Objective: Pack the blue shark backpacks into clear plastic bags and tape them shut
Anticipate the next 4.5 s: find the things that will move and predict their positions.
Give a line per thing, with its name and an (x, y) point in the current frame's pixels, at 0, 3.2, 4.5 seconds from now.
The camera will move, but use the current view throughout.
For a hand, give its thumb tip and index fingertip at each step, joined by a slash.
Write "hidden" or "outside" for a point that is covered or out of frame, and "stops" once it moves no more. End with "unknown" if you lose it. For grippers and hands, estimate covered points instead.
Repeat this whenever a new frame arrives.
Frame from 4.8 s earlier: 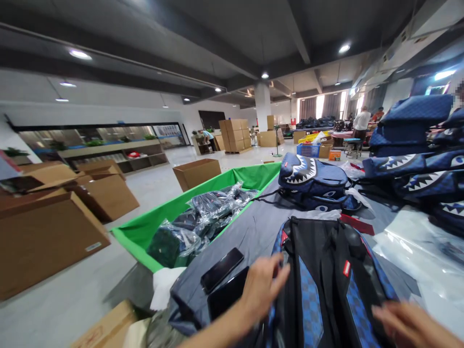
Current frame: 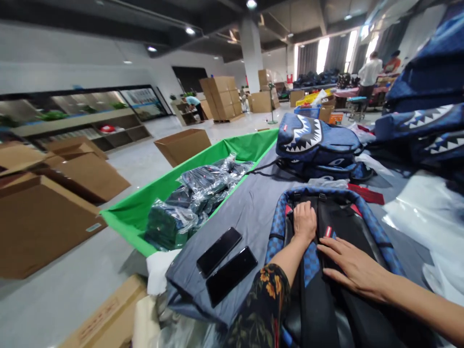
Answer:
blue checkered shark backpack: (334, 266) (317, 250) (317, 250)
left hand: (310, 207)/(310, 200) (318, 269)/(326, 248) (359, 303)/(352, 302)
right hand: (321, 261)/(310, 241) (443, 234)/(444, 245) outside

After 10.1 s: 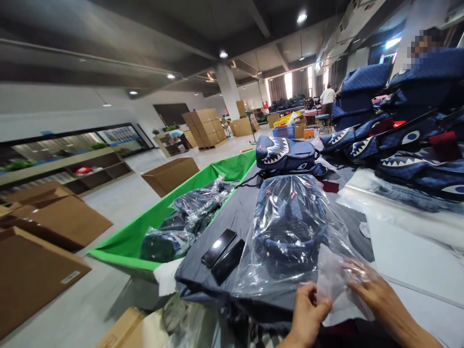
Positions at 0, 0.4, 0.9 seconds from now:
dark red hang tag: (352, 309) (337, 287) (343, 303)
small translucent white sleeve: (337, 282) (348, 280) (344, 282)
left hand: (333, 296)/(325, 297) (320, 285)/(321, 274) (328, 281)/(336, 277)
right hand: (354, 285)/(339, 280) (368, 326)/(346, 301) (356, 331)/(338, 297)

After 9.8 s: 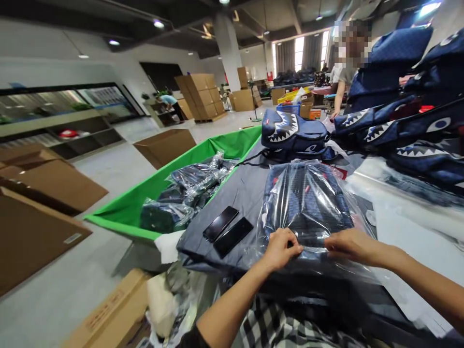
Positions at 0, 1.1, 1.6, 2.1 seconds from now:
left hand: (302, 249)/(297, 252) (275, 242)/(274, 246) (274, 246)/(269, 243) (273, 246)/(269, 244)

